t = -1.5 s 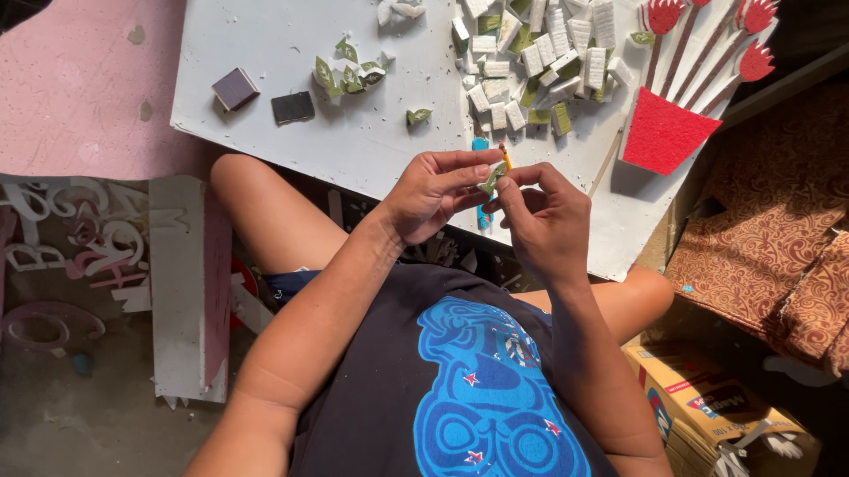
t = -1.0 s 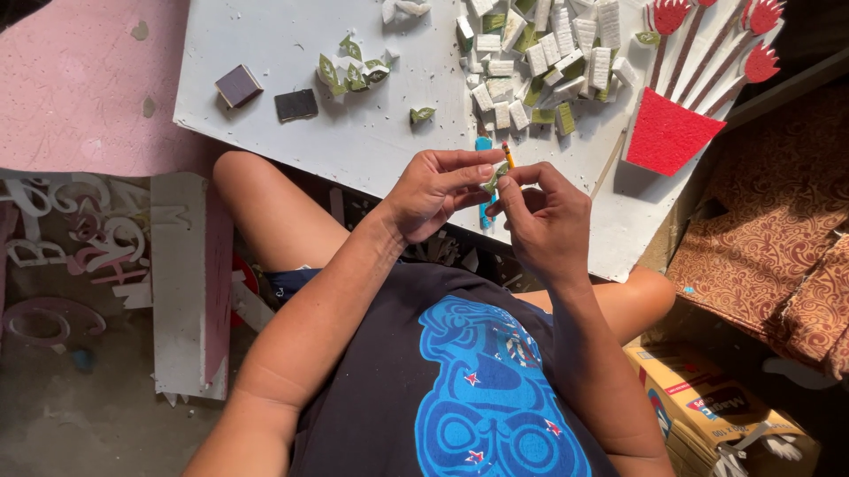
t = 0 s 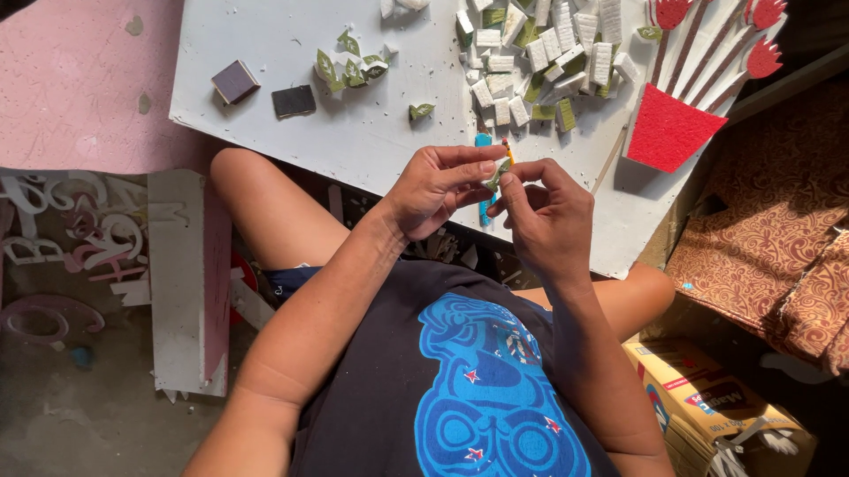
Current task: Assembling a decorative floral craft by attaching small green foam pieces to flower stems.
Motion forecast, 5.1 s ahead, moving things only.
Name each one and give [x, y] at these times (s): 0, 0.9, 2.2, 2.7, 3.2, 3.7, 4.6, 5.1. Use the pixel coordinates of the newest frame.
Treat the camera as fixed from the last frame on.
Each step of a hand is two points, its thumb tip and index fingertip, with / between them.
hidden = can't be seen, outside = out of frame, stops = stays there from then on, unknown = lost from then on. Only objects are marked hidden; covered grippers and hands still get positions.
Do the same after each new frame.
green foam leaf with carved veins: [497, 172] [497, 174] [496, 163] [475, 143] [477, 139] [478, 154] [506, 122] [500, 73]
thin dark metal carving tool: hidden hidden [562, 244] [558, 285] [573, 274] [574, 288] [556, 255] [542, 189]
left hand: [488, 166]/[498, 148] [489, 166]/[498, 148] [485, 158]/[497, 133] [478, 151]/[476, 126] [479, 146]/[478, 127] [477, 155]/[478, 140] [492, 120]/[510, 97] [486, 77]/[508, 59]
right hand: [510, 182]/[502, 184] [509, 181]/[502, 185] [558, 175]/[555, 180] [546, 223]/[544, 228] [566, 212]/[565, 218] [561, 226]/[560, 233] [550, 228]/[539, 228] [537, 127]/[534, 133]

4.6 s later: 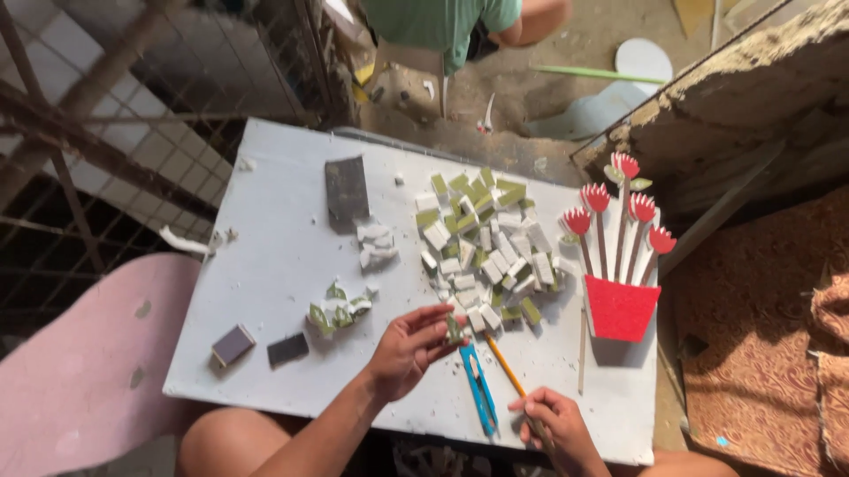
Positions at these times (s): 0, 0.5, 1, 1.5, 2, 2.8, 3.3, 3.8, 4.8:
green foam leaf with carved veins: [454, 327] [438, 296] [429, 311] [429, 318] [430, 320] [431, 325] [430, 325] [434, 319] [419, 295]
blue utility knife: [479, 390] [479, 390] [479, 390] [479, 390] [479, 390] [479, 390] [479, 390] [479, 390] [461, 370]
thin dark metal carving tool: [541, 435] [498, 381] [454, 336] [451, 337] [449, 339] hidden hidden hidden hidden
left hand: [442, 329]/[452, 307] [428, 302]/[442, 285] [421, 315]/[434, 302] [423, 322]/[435, 309] [422, 324]/[436, 312] [424, 326]/[433, 315] [422, 328]/[435, 314] [423, 316]/[438, 301] [411, 301]/[422, 278]
right hand: [527, 406]/[516, 409] [477, 329]/[478, 333] [434, 321]/[434, 319] [430, 327]/[430, 329] [432, 330]/[431, 329] [433, 339]/[436, 339] [437, 337]/[437, 337] [464, 317]/[458, 324] [462, 400]/[464, 355]

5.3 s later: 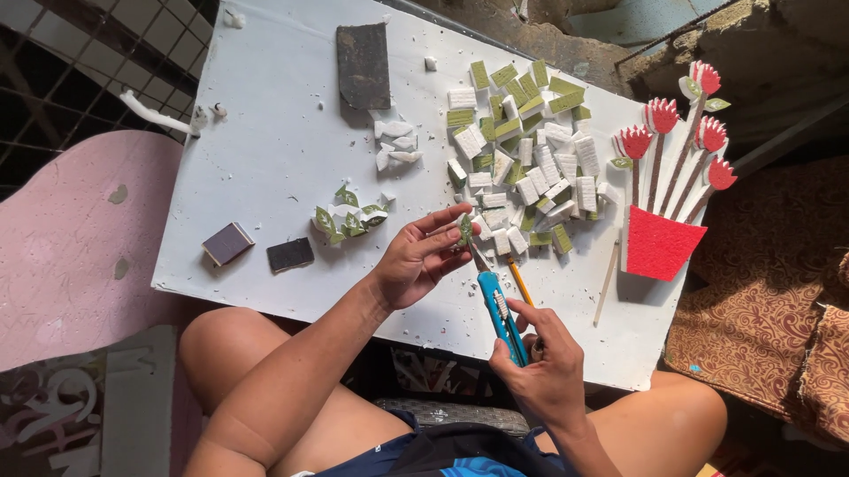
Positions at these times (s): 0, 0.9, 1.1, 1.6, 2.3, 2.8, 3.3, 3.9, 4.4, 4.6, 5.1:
left hand: [455, 235]/[469, 205] [458, 241]/[473, 211] [457, 243]/[473, 213] [458, 246]/[474, 215] [460, 251]/[474, 219] [456, 245]/[473, 214] [461, 250]/[479, 214] [452, 239]/[466, 213] [443, 209]/[469, 217] [444, 220]/[469, 215] [455, 248]/[476, 220]
right hand: [501, 346]/[507, 299] [501, 349]/[510, 301] [499, 350]/[510, 303] [505, 355]/[515, 305] [501, 358]/[512, 310] [509, 359]/[525, 315] [506, 362]/[514, 312] [505, 344]/[513, 305] stops

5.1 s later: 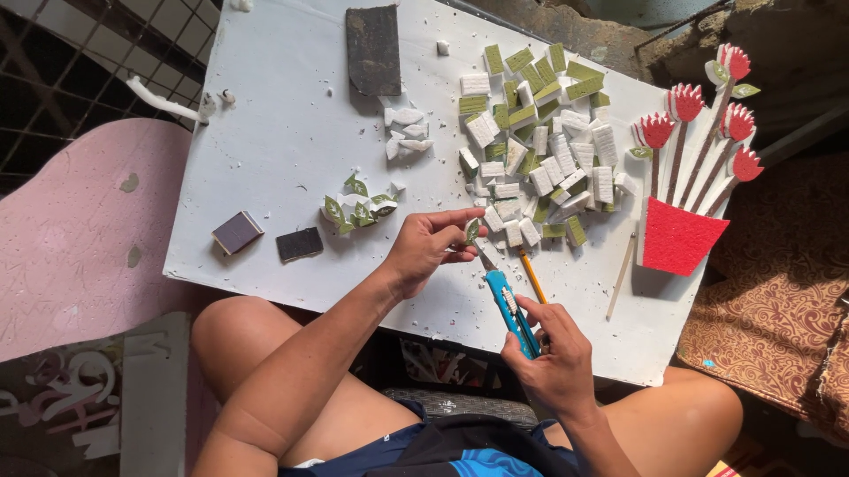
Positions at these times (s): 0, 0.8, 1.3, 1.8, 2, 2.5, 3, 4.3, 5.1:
green foam leaf with carved veins: [472, 231] [475, 235] [422, 191] [379, 187] [381, 190] [385, 200] stops
plain green and white foam leaf: hidden hidden hidden hidden hidden [372, 133] [425, 200] [488, 225] [482, 218]
blue utility knife: [511, 309] [510, 305] [518, 308] [524, 301] [532, 304] stops
left hand: [462, 240]/[484, 211] [465, 240]/[487, 218] [426, 202]/[434, 175] [395, 176]/[386, 158] [396, 155]/[399, 133] [383, 142]/[380, 117] [427, 205]/[433, 175] [479, 209]/[487, 204] [469, 208]/[483, 194]
right hand: [513, 339]/[516, 296] [510, 335]/[517, 293] [516, 332]/[521, 298] [524, 324]/[533, 298] [533, 326]/[539, 300] [562, 328]/[567, 298] [545, 316]/[545, 314] [508, 226]/[507, 228] [511, 233]/[508, 234]

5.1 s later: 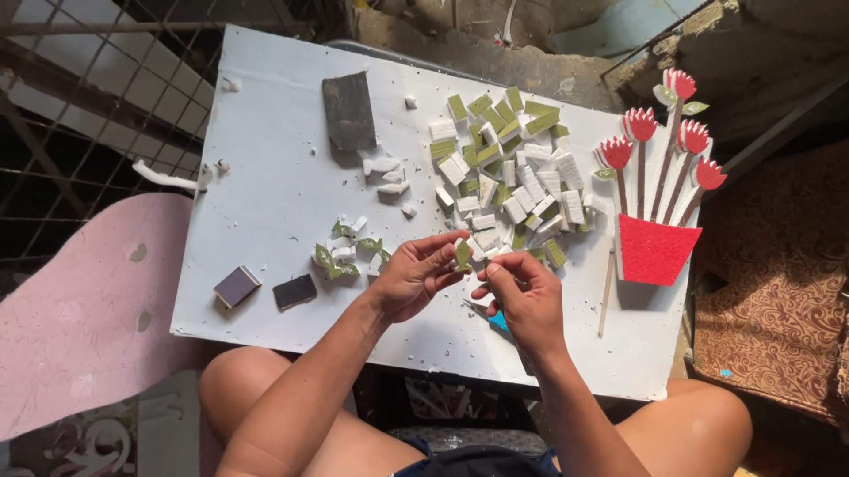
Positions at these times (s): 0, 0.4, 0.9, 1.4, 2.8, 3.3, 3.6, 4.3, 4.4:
left hand: [450, 246]/[462, 230] [455, 252]/[466, 230] [454, 269]/[471, 245] stops
right hand: [489, 265]/[487, 266] [485, 262]/[483, 263] [479, 269]/[477, 266] [476, 269]/[476, 270] [475, 269]/[474, 279] [474, 273]/[472, 282] [475, 275]/[473, 284] [479, 266]/[474, 275] [478, 267]/[475, 276]

